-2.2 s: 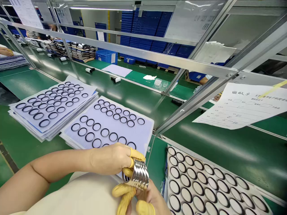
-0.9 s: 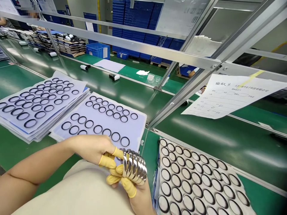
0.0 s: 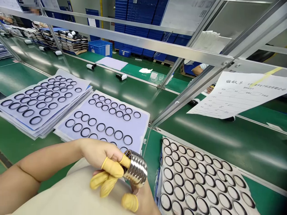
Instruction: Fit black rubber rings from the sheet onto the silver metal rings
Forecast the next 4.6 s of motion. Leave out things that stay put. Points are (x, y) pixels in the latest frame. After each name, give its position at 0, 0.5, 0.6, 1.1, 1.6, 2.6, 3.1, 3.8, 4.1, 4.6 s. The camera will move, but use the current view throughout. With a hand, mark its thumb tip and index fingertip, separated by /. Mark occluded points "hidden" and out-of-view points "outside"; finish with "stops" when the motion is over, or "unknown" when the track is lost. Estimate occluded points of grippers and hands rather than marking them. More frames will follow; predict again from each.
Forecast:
first stack of silver rings: (135, 168) (138, 167) (138, 167) (137, 172) (139, 180) (131, 169) (133, 170) (140, 169) (142, 170) (140, 177)
left hand: (125, 180)/(122, 192) (125, 159)/(132, 169) (125, 159)/(132, 169) (127, 188)/(110, 208) (130, 169)/(133, 199) (129, 161)/(130, 174) (124, 158)/(130, 170) (126, 164)/(132, 170) (129, 166)/(133, 164) (134, 185)/(124, 193)
right hand: (126, 209)/(114, 161) (131, 203)/(118, 166) (132, 207)/(117, 165) outside/(121, 160) outside/(132, 156) (129, 194)/(126, 170) (129, 204)/(116, 191) (129, 188)/(121, 174) (126, 178)/(121, 165) unknown

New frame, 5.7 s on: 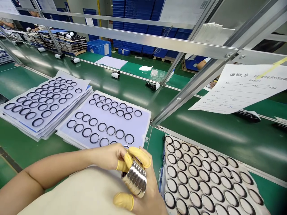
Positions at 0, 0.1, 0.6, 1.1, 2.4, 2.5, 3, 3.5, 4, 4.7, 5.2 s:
first stack of silver rings: (135, 178) (135, 176) (133, 167) (134, 169) (136, 126) (135, 124) (134, 127) (136, 132) (138, 122) (141, 123) (141, 132)
left hand: (137, 177)/(128, 178) (136, 170)/(127, 176) (128, 155)/(132, 165) (132, 165)/(132, 167) (108, 135)/(115, 132) (107, 134)/(114, 130) (111, 137)/(117, 133) (112, 140)/(118, 137) (109, 141)/(116, 138) (107, 141)/(113, 138) (108, 146)/(113, 143)
right hand: (118, 204)/(133, 150) (119, 200)/(140, 147) (128, 192)/(119, 176) (125, 185)/(117, 172) (132, 129)/(131, 128) (131, 128)/(126, 128) (130, 132)/(121, 131) (131, 131)/(125, 129) (139, 127)/(137, 123) (141, 130)/(139, 127) (140, 135)/(141, 134)

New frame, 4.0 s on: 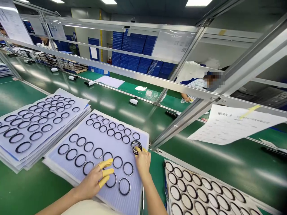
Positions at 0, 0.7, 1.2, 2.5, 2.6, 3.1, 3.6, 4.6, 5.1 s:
first stack of silver rings: (136, 147) (139, 148) (140, 159) (122, 143) (115, 143) (103, 140) hidden hidden hidden
second stack of silver rings: hidden hidden hidden hidden hidden hidden hidden (132, 170) (131, 190)
silver metal ring: hidden hidden hidden hidden hidden hidden hidden (121, 163) (119, 188)
left hand: (106, 175)/(114, 171) (103, 174)/(110, 170) (104, 180)/(109, 176) (89, 165)/(96, 160) (89, 164)/(96, 159) (86, 162)/(92, 157) (83, 159)/(90, 155) (119, 163)/(119, 166) (110, 181)/(110, 185)
right hand: (138, 153)/(136, 148) (140, 156)/(138, 152) (139, 164)/(140, 162) (119, 146)/(118, 145) (115, 145)/(114, 144) (103, 142)/(102, 139) (103, 141)/(103, 137) (134, 174)/(133, 173) (141, 190)/(136, 192)

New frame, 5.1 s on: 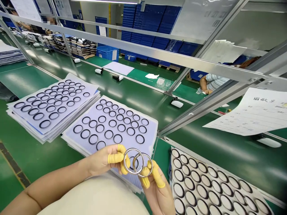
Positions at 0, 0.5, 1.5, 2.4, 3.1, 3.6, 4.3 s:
second stack of silver rings: (143, 165) (140, 163) (126, 136) (128, 148) (109, 129) (104, 125) (112, 135)
silver metal ring: (109, 134) (109, 134) (114, 132) (114, 145) hidden hidden hidden
silver metal ring: (93, 124) (93, 124) (93, 124) (93, 124) (93, 124) (95, 123) (95, 134)
left hand: (125, 154)/(124, 159) (124, 152)/(123, 158) (110, 131)/(110, 135) (103, 139)/(108, 143) (94, 129)/(96, 129) (93, 123)/(93, 126) (83, 129)/(89, 129)
right hand: (154, 166)/(148, 168) (150, 165)/(142, 161) (127, 137)/(125, 141) (135, 149)/(130, 147) (103, 132)/(104, 134) (102, 126)/(103, 129) (118, 134)/(116, 138)

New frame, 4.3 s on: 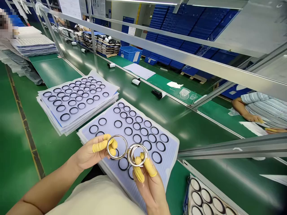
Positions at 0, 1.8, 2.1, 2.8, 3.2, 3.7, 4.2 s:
second stack of silver rings: (138, 155) hidden hidden outside outside outside outside
silver metal ring: (102, 121) (102, 122) (134, 150) (161, 201) hidden hidden hidden
left hand: (108, 142)/(114, 143) (109, 123)/(109, 120) (130, 146)/(126, 150) (161, 201)/(160, 197) outside/(190, 213) outside outside

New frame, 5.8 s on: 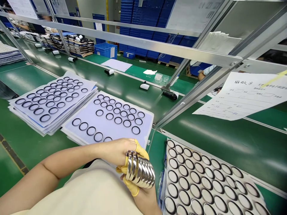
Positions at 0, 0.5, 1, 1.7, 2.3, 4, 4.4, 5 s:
left hand: (138, 163)/(146, 166) (123, 175)/(130, 182) (128, 191)/(122, 202) (136, 170)/(129, 175) (130, 159)/(133, 172) (123, 160)/(128, 167) (132, 177)/(121, 188) (136, 163)/(131, 177)
right hand: (122, 180)/(119, 177) (126, 169)/(123, 177) (118, 188)/(115, 170) (122, 198)/(133, 149) (134, 191)/(129, 158) (125, 172)/(124, 174) (123, 176)/(116, 168) (124, 197)/(136, 149)

